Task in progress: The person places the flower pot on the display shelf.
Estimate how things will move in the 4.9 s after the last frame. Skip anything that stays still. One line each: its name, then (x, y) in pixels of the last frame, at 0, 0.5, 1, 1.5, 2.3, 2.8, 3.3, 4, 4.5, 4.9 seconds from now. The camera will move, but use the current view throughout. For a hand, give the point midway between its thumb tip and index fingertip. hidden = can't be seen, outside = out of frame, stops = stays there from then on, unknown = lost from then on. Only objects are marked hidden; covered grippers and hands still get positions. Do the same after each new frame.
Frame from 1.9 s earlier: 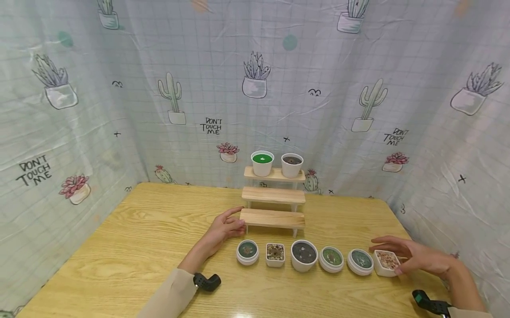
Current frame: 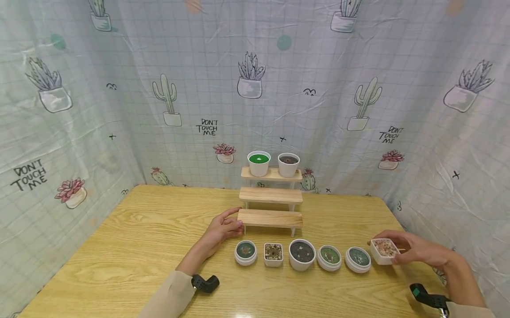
square white pot with pinkish pebbles: (385, 251) (383, 246) (378, 241) (377, 237) (365, 233) (356, 231) (352, 230) (343, 224) (332, 222) (325, 219)
right hand: (381, 249) (381, 245) (376, 239) (374, 235) (361, 231) (352, 229) (347, 229) (338, 224) (329, 221) (321, 219)

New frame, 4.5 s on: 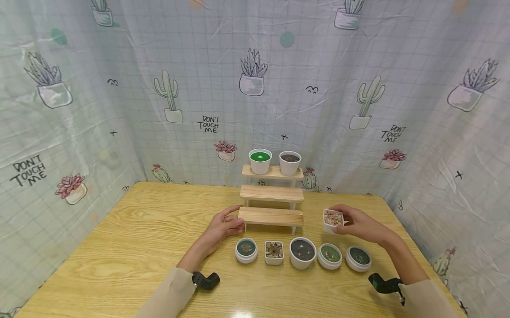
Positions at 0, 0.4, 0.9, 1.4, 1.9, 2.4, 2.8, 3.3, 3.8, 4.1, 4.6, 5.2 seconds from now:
square white pot with pinkish pebbles: (333, 221) (326, 218) (315, 212) (300, 202) (282, 194) (267, 188) (259, 186) (256, 185) stops
right hand: (330, 220) (322, 218) (310, 213) (296, 202) (280, 193) (264, 187) (257, 186) stops

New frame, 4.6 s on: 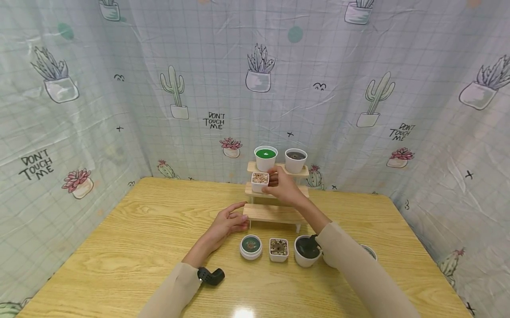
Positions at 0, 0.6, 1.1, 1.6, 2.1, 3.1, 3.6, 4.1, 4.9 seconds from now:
right hand: (264, 181) (264, 181) (275, 184) (302, 189) (335, 205) (358, 237) (362, 246) (362, 254) (361, 255)

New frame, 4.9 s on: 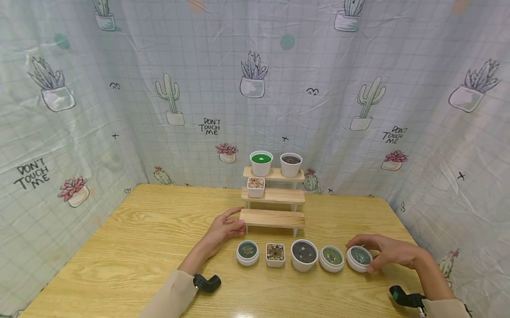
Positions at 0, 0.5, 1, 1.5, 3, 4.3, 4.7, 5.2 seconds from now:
small round white pot with teal top: (359, 258) (360, 258) (362, 256) (362, 253) (357, 232) (338, 217) (331, 210) (322, 199)
right hand: (357, 257) (357, 257) (358, 255) (359, 251) (353, 230) (334, 216) (327, 209) (318, 199)

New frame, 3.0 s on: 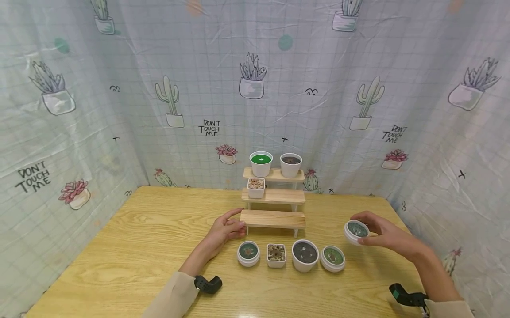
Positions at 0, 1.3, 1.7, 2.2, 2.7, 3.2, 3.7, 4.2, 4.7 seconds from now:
small round white pot with teal top: (357, 231) (338, 217) (331, 210) (322, 199) (308, 190) (295, 188) (286, 188) (280, 188) (276, 188)
right hand: (353, 229) (334, 216) (327, 209) (318, 199) (305, 190) (293, 187) (284, 187) (278, 188) (275, 188)

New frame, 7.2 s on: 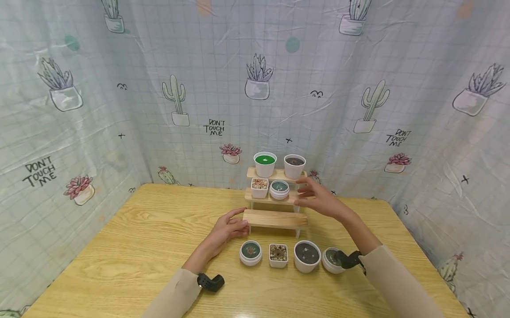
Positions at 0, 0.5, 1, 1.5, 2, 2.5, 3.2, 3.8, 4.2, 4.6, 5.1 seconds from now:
right hand: (294, 192) (311, 202) (324, 223) (328, 239) (329, 247) (332, 255) (332, 258) stops

